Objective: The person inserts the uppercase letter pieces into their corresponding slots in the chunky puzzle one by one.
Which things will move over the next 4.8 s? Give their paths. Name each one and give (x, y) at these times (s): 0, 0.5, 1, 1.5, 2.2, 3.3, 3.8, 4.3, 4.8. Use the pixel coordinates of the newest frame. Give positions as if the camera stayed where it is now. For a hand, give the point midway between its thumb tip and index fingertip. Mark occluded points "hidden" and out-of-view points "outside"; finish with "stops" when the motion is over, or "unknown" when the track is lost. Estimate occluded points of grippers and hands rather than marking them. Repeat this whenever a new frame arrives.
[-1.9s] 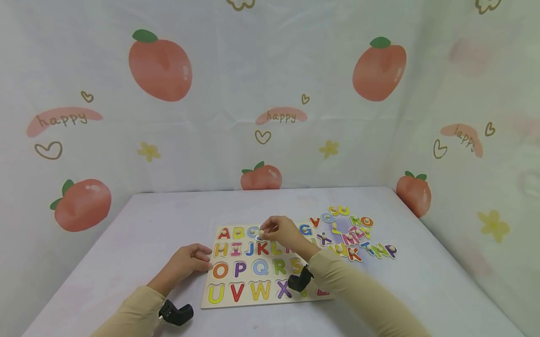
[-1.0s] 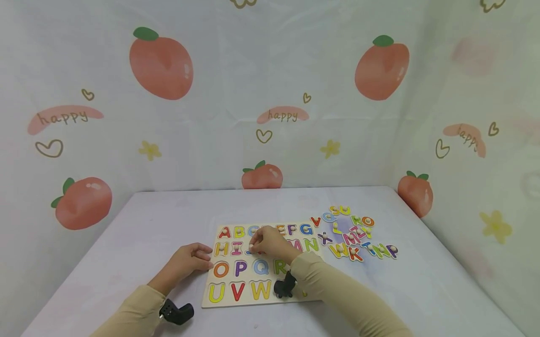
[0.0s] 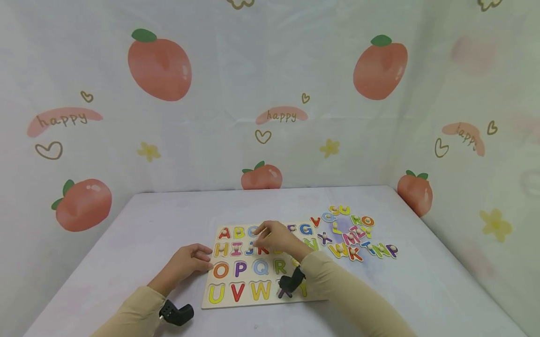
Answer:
red letter K piece: (355, 253) (355, 253) (355, 253) (355, 253) (355, 253) (354, 253) (336, 229) (291, 230) (265, 241)
right hand: (252, 242) (298, 217) (343, 209) (362, 216) (355, 241) (351, 255) (332, 236) (287, 231) (261, 242)

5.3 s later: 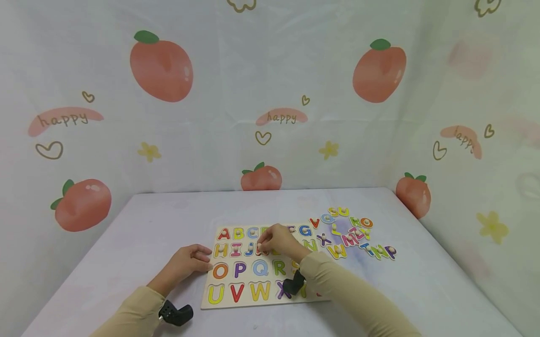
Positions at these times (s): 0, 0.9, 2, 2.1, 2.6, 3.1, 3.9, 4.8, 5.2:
yellow-green letter L piece: (336, 230) (336, 230) (336, 230) (336, 230) (336, 230) (336, 230) (334, 228) (297, 230) (280, 239)
right hand: (256, 249) (256, 251) (320, 217) (328, 216) (337, 218) (332, 227) (332, 226) (294, 230) (276, 242)

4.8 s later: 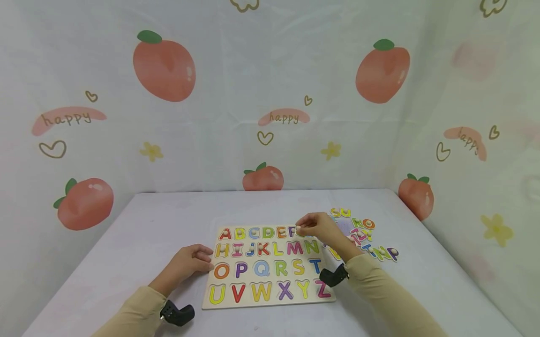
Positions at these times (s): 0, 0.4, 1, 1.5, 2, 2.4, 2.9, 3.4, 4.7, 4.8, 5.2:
yellow-green letter L piece: (299, 230) (281, 240) (276, 247) stops
pink letter M piece: (354, 240) (354, 240) (354, 240) (354, 240) (354, 240) (354, 240) (354, 240) (352, 241) (336, 227) (331, 227) (305, 236)
right hand: (295, 230) (278, 243) (272, 250) (271, 250) (271, 250) (290, 233) (334, 222) (347, 234) (334, 229) (328, 228) (303, 238)

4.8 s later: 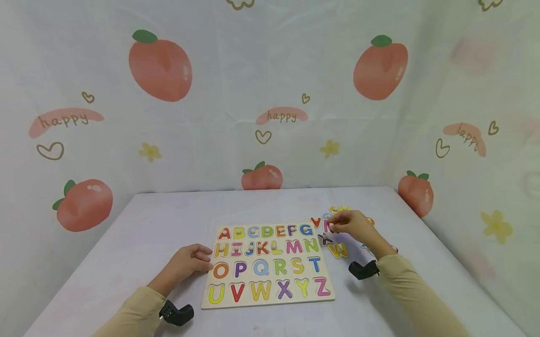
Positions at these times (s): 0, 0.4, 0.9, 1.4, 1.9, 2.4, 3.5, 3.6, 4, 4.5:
pink letter M piece: (330, 226) (304, 235) (293, 245) stops
right hand: (327, 227) (302, 236) (289, 246) (288, 247) (290, 243) (326, 215) (371, 225) (373, 230) (379, 244) (381, 251)

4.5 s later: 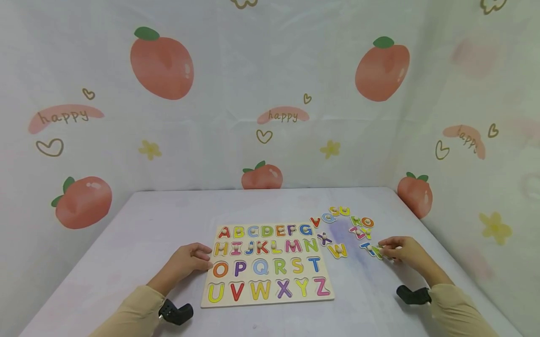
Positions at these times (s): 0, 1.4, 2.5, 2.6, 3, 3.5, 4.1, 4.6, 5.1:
green letter N piece: (380, 252) (343, 231) (309, 244) stops
right hand: (380, 251) (342, 234) (309, 247) (309, 247) (308, 247) (331, 222) (368, 209) (367, 223) (363, 217)

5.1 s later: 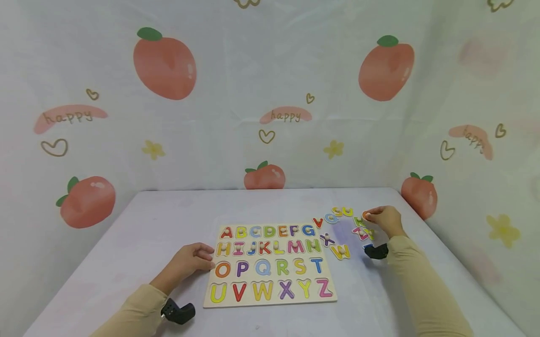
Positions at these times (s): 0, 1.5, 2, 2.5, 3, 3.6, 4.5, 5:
orange letter O piece: (368, 216) (223, 269) stops
right hand: (366, 218) (223, 269) (218, 273) (216, 273) (215, 273) (222, 268) (330, 230) (384, 232)

